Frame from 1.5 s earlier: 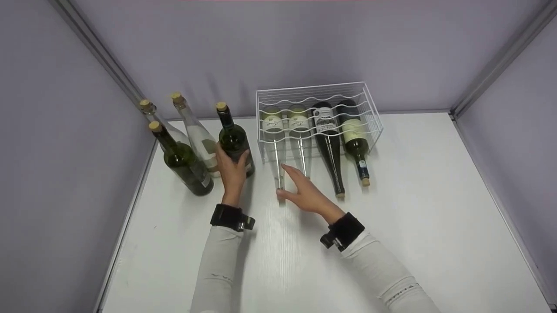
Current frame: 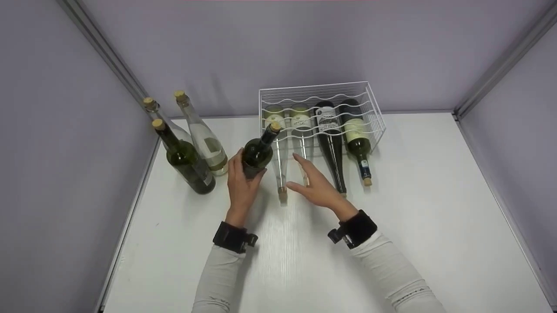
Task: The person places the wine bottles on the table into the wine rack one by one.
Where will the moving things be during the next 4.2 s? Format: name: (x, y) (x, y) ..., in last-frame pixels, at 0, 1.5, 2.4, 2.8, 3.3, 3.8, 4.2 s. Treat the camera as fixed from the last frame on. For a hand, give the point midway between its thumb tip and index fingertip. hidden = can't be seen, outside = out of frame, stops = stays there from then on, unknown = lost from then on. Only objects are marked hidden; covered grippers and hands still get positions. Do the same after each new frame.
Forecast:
dark green wine bottle with cream and grey label: (258, 154) (267, 174) (268, 172) (269, 168) (278, 158) (293, 149) (312, 143)
left hand: (253, 158) (272, 174) (271, 176) (278, 179) (280, 176) (296, 182) (304, 182)
right hand: (289, 167) (299, 180) (298, 188) (299, 190) (305, 187) (317, 182) (331, 176)

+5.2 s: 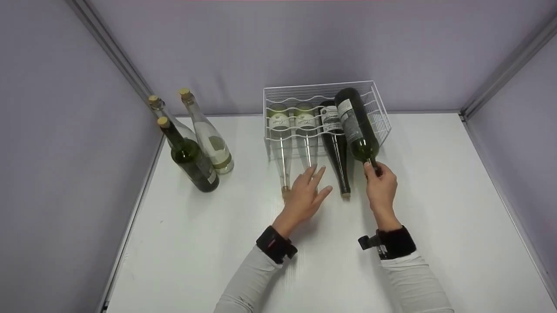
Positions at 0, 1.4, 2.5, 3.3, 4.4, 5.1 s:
dark green wine bottle with cream and grey label: (358, 128) (373, 116) (371, 112) stops
left hand: (326, 177) (336, 174) (338, 175) (343, 175) unknown
right hand: (367, 162) (379, 143) (383, 136) (381, 137) (381, 137) (351, 151)

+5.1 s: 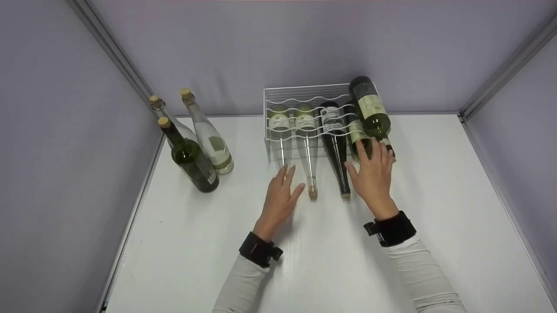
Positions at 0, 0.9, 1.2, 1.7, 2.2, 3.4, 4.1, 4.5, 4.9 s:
dark green wine bottle with cream and grey label: (191, 159) (191, 159) (191, 159) (191, 159) (191, 159) (191, 160) (202, 160) (222, 161) (235, 163)
left hand: (297, 175) (248, 177) (233, 179) (207, 181) (192, 174) (194, 162) (206, 164) (221, 167) (232, 168)
right hand: (350, 152) (316, 171) (309, 175) (296, 179) (286, 182) (283, 184) (285, 183) (287, 181) (289, 178)

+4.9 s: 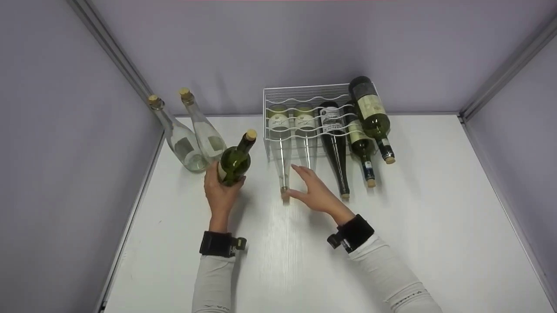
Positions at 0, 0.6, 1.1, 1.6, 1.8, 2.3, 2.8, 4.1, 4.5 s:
dark green wine bottle with cream and grey label: (234, 163) (252, 170) (257, 176) (259, 181) (260, 181) (263, 180) (263, 180) (279, 152) hidden
left hand: (231, 168) (245, 171) (250, 176) (255, 180) (256, 180) (259, 179) (260, 179) (274, 175) unknown
right hand: (288, 177) (293, 170) (297, 167) (296, 184) (293, 189) (291, 191) (293, 191) (307, 183) unknown

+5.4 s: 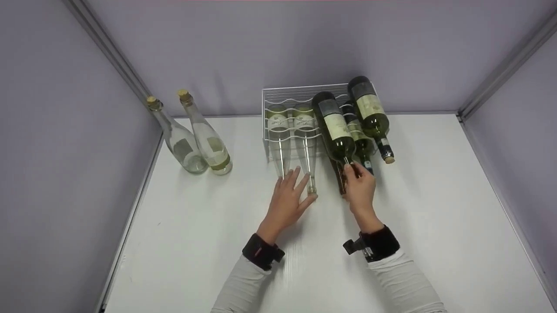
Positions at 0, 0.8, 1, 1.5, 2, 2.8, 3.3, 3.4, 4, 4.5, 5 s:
dark green wine bottle with cream and grey label: (336, 129) (341, 126) (341, 124) (339, 118) stops
right hand: (348, 162) (351, 158) (350, 155) (346, 147) (346, 143) (344, 142) (345, 143) (346, 144) (344, 151) (331, 157) (317, 168)

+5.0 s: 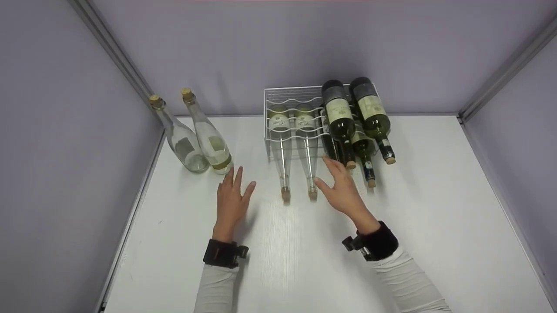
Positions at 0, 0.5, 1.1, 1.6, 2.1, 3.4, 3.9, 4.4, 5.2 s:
tall clear glass bottle with cork: (208, 134) (208, 134) (208, 134) (207, 134) (212, 136) (233, 147) (247, 154) (257, 161) (259, 170)
left hand: (246, 175) (222, 168) (208, 148) (209, 140) (213, 140) (233, 150) (244, 156) (255, 161) (259, 169)
right hand: (318, 168) (307, 175) (291, 177) (288, 176) (290, 175) (291, 172) (290, 169) (292, 166) (297, 177)

